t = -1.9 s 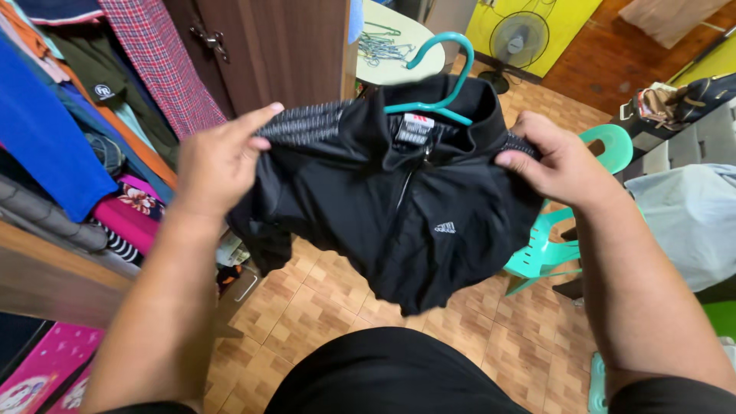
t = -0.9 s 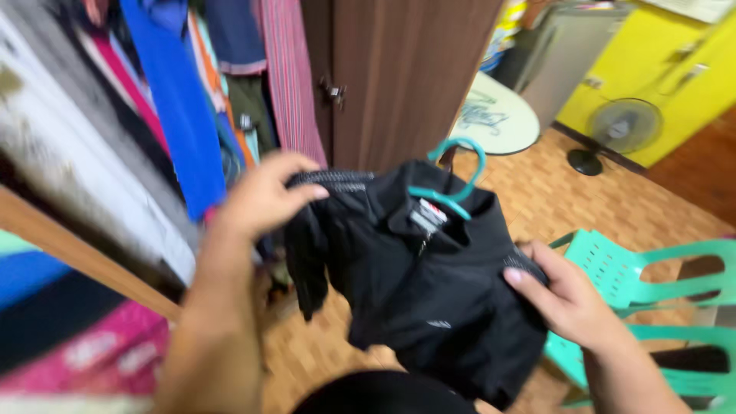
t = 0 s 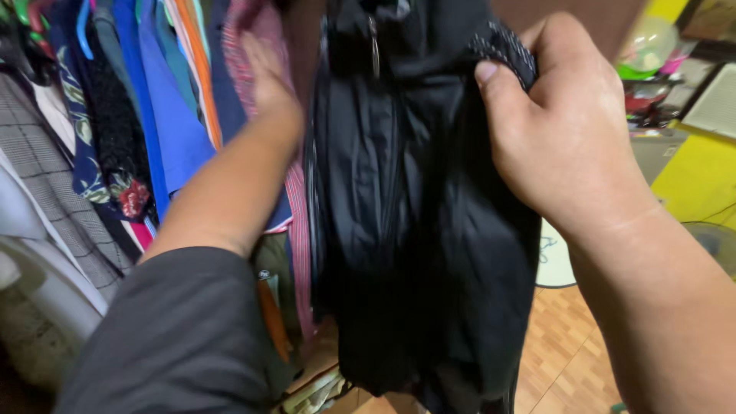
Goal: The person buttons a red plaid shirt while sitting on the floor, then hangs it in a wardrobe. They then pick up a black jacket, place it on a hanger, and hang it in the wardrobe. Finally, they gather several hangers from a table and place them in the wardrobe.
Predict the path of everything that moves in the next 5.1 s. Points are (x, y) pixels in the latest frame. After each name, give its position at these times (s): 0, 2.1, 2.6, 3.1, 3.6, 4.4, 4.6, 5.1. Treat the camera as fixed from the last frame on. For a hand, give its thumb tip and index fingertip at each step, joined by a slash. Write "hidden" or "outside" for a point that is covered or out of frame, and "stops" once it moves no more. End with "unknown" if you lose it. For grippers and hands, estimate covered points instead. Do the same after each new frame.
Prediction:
black jacket on teal hanger: (420, 195) (314, 119) (299, 121) (279, 127) (287, 103) (312, 126) (313, 156) (329, 153)
red plaid shirt: (270, 86) (218, 72) (189, 50) (187, 47) (208, 78) (249, 114) (239, 168) (259, 186)
left hand: (265, 118)/(274, 75) (246, 105)/(224, 98) (197, 18)/outside (154, 24)/outside (218, 130)/(227, 115) (280, 205)/(283, 200) (266, 226)/(268, 222) (266, 246)/(266, 246)
right hand: (491, 70)/(523, 72) outside outside outside (284, 152)/(261, 137) (325, 214)/(308, 205) (331, 221)/(311, 214) (336, 228)/(323, 215)

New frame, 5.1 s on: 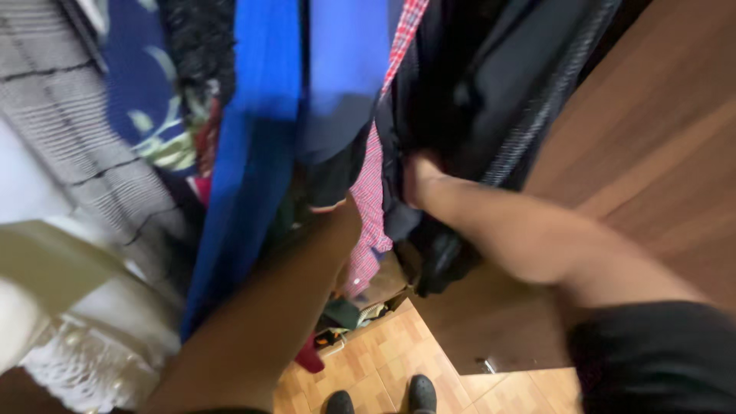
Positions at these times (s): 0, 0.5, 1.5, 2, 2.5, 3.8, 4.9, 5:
black jacket on teal hanger: (489, 109) (524, 114) (524, 114) (524, 114) (524, 114) hidden hidden hidden
red plaid shirt: (374, 144) (490, 248) stops
gold scale-textured pouch: hidden hidden hidden hidden hidden (515, 324) (522, 399) outside
left hand: (316, 171)/(314, 166) (384, 233)/(373, 219) (444, 208)/(393, 154) (700, 174)/outside unknown
right hand: (408, 183)/(398, 156) (376, 253)/(375, 215) (477, 244)/(578, 207) (680, 78)/outside outside outside outside/(518, 409) outside

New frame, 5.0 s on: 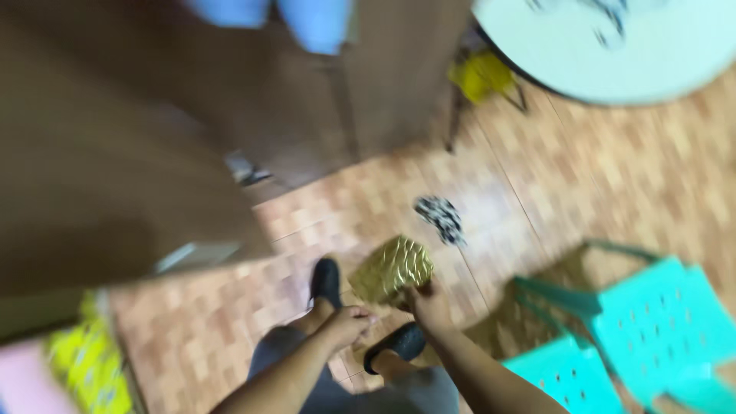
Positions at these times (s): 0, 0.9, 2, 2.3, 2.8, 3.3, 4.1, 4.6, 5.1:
gold scale-textured pouch: (391, 270) (249, 206) (220, 125) hidden hidden hidden hidden hidden hidden
black-and-white patterned cloth: (440, 219) (440, 219) (440, 219) (440, 219) (440, 219) (440, 219) (440, 219) (442, 238) (460, 183)
left hand: (372, 312)/(374, 313) (204, 134)/(219, 134) (67, 91)/(95, 80) (77, 115)/(106, 107) (259, 252)/(263, 247) (388, 376)/(400, 345) (451, 238)/(444, 230) (439, 229)/(436, 206) (477, 172)/(474, 134)
right hand: (407, 284)/(407, 278) (260, 217)/(267, 210) (199, 135)/(205, 124) (195, 105)/(197, 102) (264, 244)/(268, 237) (412, 336)/(410, 325) (446, 256)/(443, 249) (463, 216)/(465, 205) (512, 142)/(509, 141)

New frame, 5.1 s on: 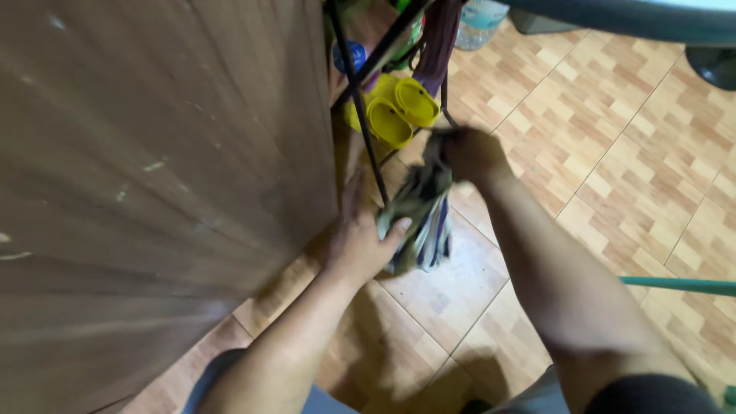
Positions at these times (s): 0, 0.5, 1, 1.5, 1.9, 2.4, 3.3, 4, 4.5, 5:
black-and-white patterned cloth: (420, 213) (352, 75) (353, 84) stops
left hand: (405, 225)/(366, 173) (382, 194)/(339, 140) (398, 224)/(375, 168) outside outside outside outside outside outside outside
right hand: (444, 145)/(439, 144) (381, 26)/(372, 35) (402, 194)/(391, 187) outside outside outside outside outside unknown

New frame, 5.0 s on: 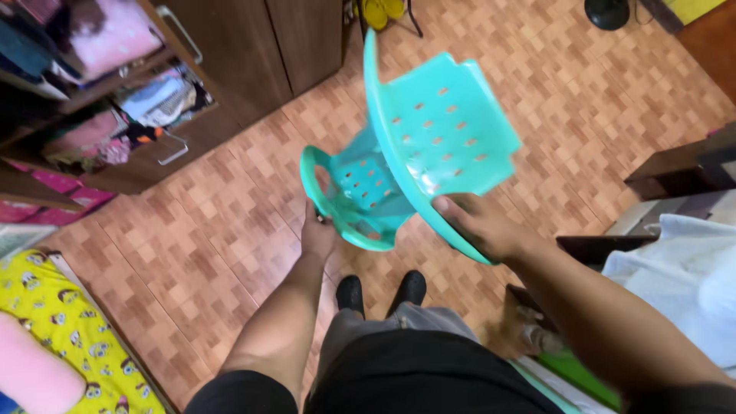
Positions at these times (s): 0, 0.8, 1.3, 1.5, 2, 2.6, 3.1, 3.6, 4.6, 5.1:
teal plastic chair: (357, 190) (346, 213) (388, 187) (423, 165) (520, 63) outside outside stops
teal plastic chair: (435, 132) (395, 151) (396, 167) (433, 147) (531, 48) outside outside stops
left hand: (334, 210)/(313, 189) (321, 201)/(334, 198) (355, 218)/(351, 209) (391, 216)/(380, 209) (495, 114)/(465, 75) (560, 31)/outside (556, 2)/outside (515, 30)/(494, 24) outside outside
right hand: (443, 193)/(427, 206) (409, 229)/(407, 232) (416, 252)/(425, 277) (437, 235)/(424, 249) (531, 124)/(514, 135) (592, 18)/(575, 32) outside (495, 59)/(494, 62) (482, 35)/(480, 39) outside

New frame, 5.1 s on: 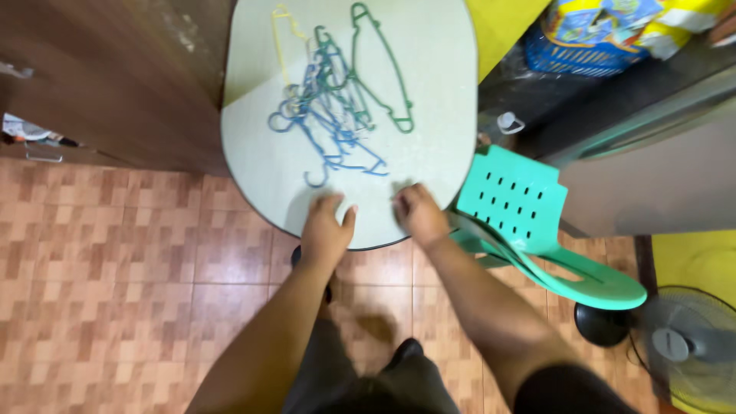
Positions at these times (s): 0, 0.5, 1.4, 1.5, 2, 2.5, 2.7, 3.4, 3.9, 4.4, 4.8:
blue plastic hanger: (339, 149) (324, 187) (369, 129) (392, 105) (396, 99) (299, 144) (265, 152) (280, 167) (259, 170) (241, 165) (254, 169)
blue plastic hanger: hidden hidden hidden hidden hidden (364, 129) (340, 151) (302, 190) (276, 173) (250, 168) (263, 172)
blue plastic hanger: hidden hidden hidden hidden hidden hidden hidden (329, 156) (318, 187) (239, 156) (252, 161)
blue plastic hanger: hidden hidden hidden hidden hidden (385, 111) (385, 111) (385, 111) (385, 111) (363, 109) (358, 173)
white plastic hanger: hidden hidden hidden hidden hidden hidden (320, 84) (320, 84) (320, 84) (320, 84) (291, 159)
left hand: (357, 211)/(344, 196) (298, 214)/(298, 207) (375, 103)/(370, 92) (400, 93)/(394, 83) (382, 108)/(375, 94) (302, 150)/(296, 137) (269, 157)/(266, 143) (307, 185)/(300, 165) (284, 175)/(277, 155) (270, 172)/(263, 147) (283, 175)/(277, 154)
right hand: (397, 200)/(401, 197) (367, 127)/(365, 118) (441, 92)/(439, 88) (450, 60)/(448, 57) (449, 104)/(442, 87) (354, 169)/(356, 156) (343, 189)/(345, 179) (316, 211)/(319, 202) (326, 208)/(330, 202) (361, 150)/(360, 135) (367, 193)/(368, 191)

